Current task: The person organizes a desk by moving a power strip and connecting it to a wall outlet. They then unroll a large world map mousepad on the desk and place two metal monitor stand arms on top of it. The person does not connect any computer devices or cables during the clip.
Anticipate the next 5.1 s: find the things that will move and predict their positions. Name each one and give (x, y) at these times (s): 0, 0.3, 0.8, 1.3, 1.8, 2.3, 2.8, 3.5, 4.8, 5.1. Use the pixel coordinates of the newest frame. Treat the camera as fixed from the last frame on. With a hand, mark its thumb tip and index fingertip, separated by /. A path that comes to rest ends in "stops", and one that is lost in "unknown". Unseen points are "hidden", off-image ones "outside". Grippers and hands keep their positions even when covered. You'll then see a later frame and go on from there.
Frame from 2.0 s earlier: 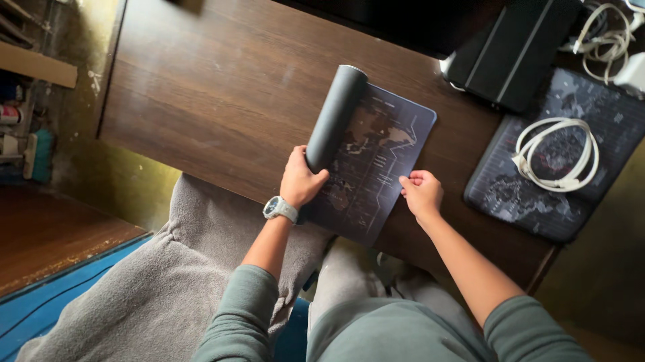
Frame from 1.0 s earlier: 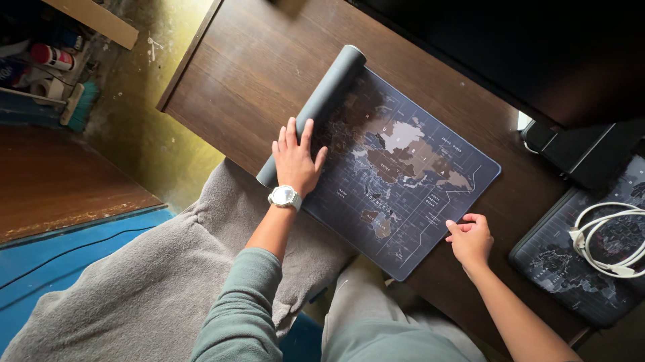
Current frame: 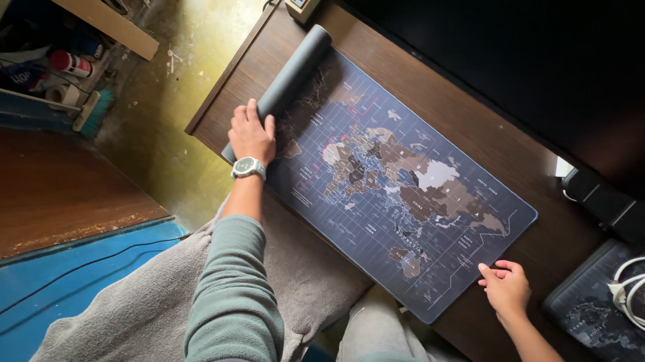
left hand: (272, 116)/(250, 98) (265, 125)/(244, 98) (239, 99)/(227, 87) (238, 107)/(220, 89) (209, 126)/(182, 118) (200, 124)/(197, 128) (199, 118)/(195, 124) (195, 117)/(193, 124) (449, 347)/(468, 315) (400, 255)/(404, 220)
right hand: (481, 266)/(496, 263) (483, 265)/(496, 264) (494, 270)/(496, 270) (490, 272)/(491, 272) (491, 268)/(494, 269) (495, 258)/(498, 262) (483, 272)/(489, 275) (467, 288)/(469, 296) (467, 330)/(478, 299) (412, 290)/(429, 257)

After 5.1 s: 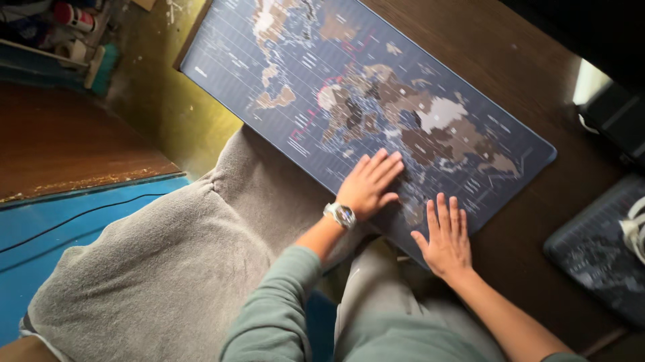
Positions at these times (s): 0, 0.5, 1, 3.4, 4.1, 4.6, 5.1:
left hand: (398, 197)/(402, 161) (208, 69)/(178, 58) (308, 149)/(284, 120) outside/(530, 351) (537, 354)/(529, 334) (600, 329)/(590, 311) (529, 345)/(514, 337)
right hand: (413, 234)/(432, 201) (410, 234)/(431, 203) (425, 272)/(435, 241) unknown

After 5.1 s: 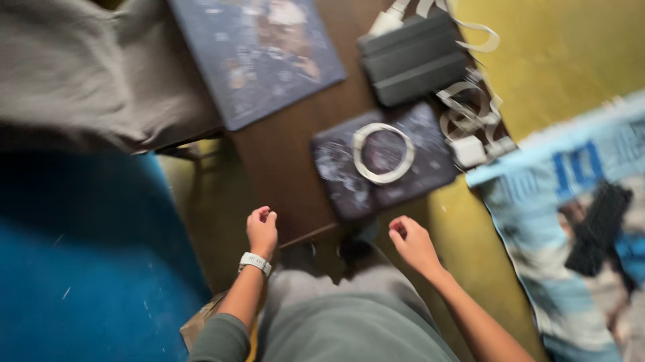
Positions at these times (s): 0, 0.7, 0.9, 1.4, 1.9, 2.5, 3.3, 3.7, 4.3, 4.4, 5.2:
wooden drawer with watch and yellow case: hidden hidden hidden (311, 184) (309, 185) (288, 190) (243, 190) (243, 190) (243, 190) (249, 190) (286, 183)
left hand: (273, 212)/(268, 208) (273, 211)/(271, 210) (280, 200)/(280, 199) (306, 190)/(311, 191) (293, 194)/(302, 192) (257, 213)/(268, 217) (213, 205)/(211, 202) (227, 203)/(227, 200) (226, 202)/(218, 200) (227, 205)/(223, 205) (279, 188)/(284, 186)
right hand: (392, 231)/(394, 226) (295, 228)/(293, 196) (288, 232)/(293, 195) (291, 233)/(299, 196) (291, 232)/(297, 194) (292, 233)/(301, 195) (291, 233)/(302, 196) (292, 233)/(300, 196) (291, 233)/(300, 196) stops

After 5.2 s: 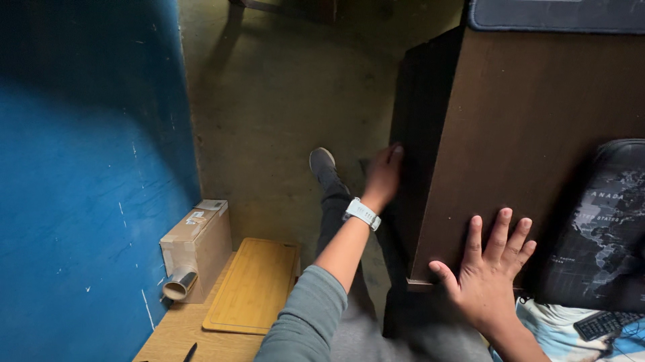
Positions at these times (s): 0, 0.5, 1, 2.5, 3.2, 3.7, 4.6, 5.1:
wooden drawer with black case and white mouse: hidden (416, 153) (381, 152) (351, 151) (343, 156) (360, 163) hidden hidden
folding metal stand: hidden hidden hidden (378, 181) (489, 197) (588, 202) outside hidden
small elastic band: hidden hidden hidden hidden (492, 231) (582, 240) outside hidden
left hand: (398, 148)/(397, 143) (399, 143)/(408, 150) (334, 145)/(346, 160) (380, 174)/(365, 177) (298, 164)/(262, 146) (325, 165)/(299, 150) (449, 177)/(423, 151) unknown
right hand: (433, 263)/(479, 216) (434, 263)/(479, 214) (433, 264)/(478, 215) (434, 266)/(477, 216) (465, 266)/(482, 237) (541, 283)/(571, 249) (588, 315)/(606, 267) outside

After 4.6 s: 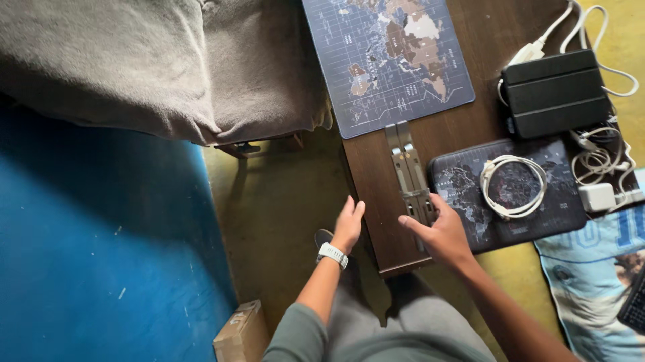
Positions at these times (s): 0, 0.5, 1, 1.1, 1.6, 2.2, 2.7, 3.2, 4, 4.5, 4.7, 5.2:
folding metal stand: (411, 185) (451, 197) (515, 210) (518, 208) (512, 163) (480, 193) (449, 190) (424, 100) (472, 115) (432, 80) (421, 80) (417, 85)
small elastic band: (414, 194) (433, 195) (458, 202) (460, 203) (457, 189) (436, 205) (416, 200) (403, 152) hidden hidden hidden (411, 210)
left hand: (362, 199)/(353, 194) (448, 211)/(432, 207) (490, 215)/(491, 223) (491, 213)/(492, 220) (479, 163)/(487, 164) (443, 198)/(438, 202) (417, 195)/(418, 188) (391, 107)/(393, 107) (404, 181)/(417, 178) (424, 87)/(421, 94) (417, 90)/(413, 91) (380, 86)/(376, 89)
right hand: (402, 220)/(410, 203) (448, 222)/(437, 214) (512, 238)/(491, 228) (514, 237)/(493, 227) (495, 196)/(475, 182) (456, 218)/(449, 212) (421, 218)/(443, 206) (400, 129)/(407, 130) (455, 148)/(464, 145) (429, 110)/(429, 110) (424, 103)/(418, 104) (459, 108)/(450, 112)

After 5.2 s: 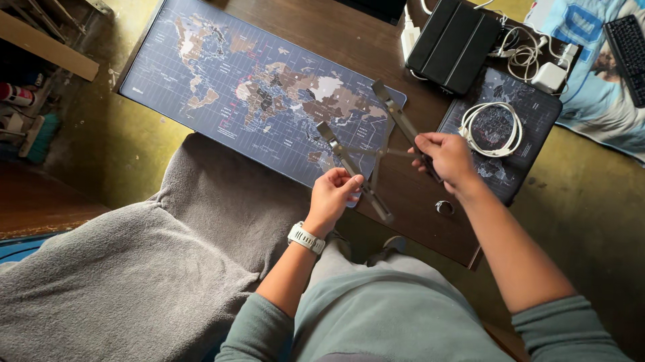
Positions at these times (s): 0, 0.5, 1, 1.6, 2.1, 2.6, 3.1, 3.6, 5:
folding metal stand: (381, 154) (368, 159) (369, 165) (325, 137) (314, 129) (309, 119) (315, 128) stops
left hand: (360, 177)/(356, 177) (355, 191)/(354, 191) (378, 189)/(381, 194) (351, 152)/(357, 157) (343, 144)/(352, 146) (288, 117)/(284, 111) (297, 113)/(293, 109) (293, 111)/(289, 103) (299, 64)/(307, 95)
right hand: (419, 138)/(413, 140) (397, 139)/(396, 137) (362, 130)/(359, 132) (314, 113)/(308, 115) (301, 108)/(293, 109) (352, 124)/(361, 119) (340, 137)/(350, 140) (341, 130)/(347, 135) (362, 105)/(342, 115)

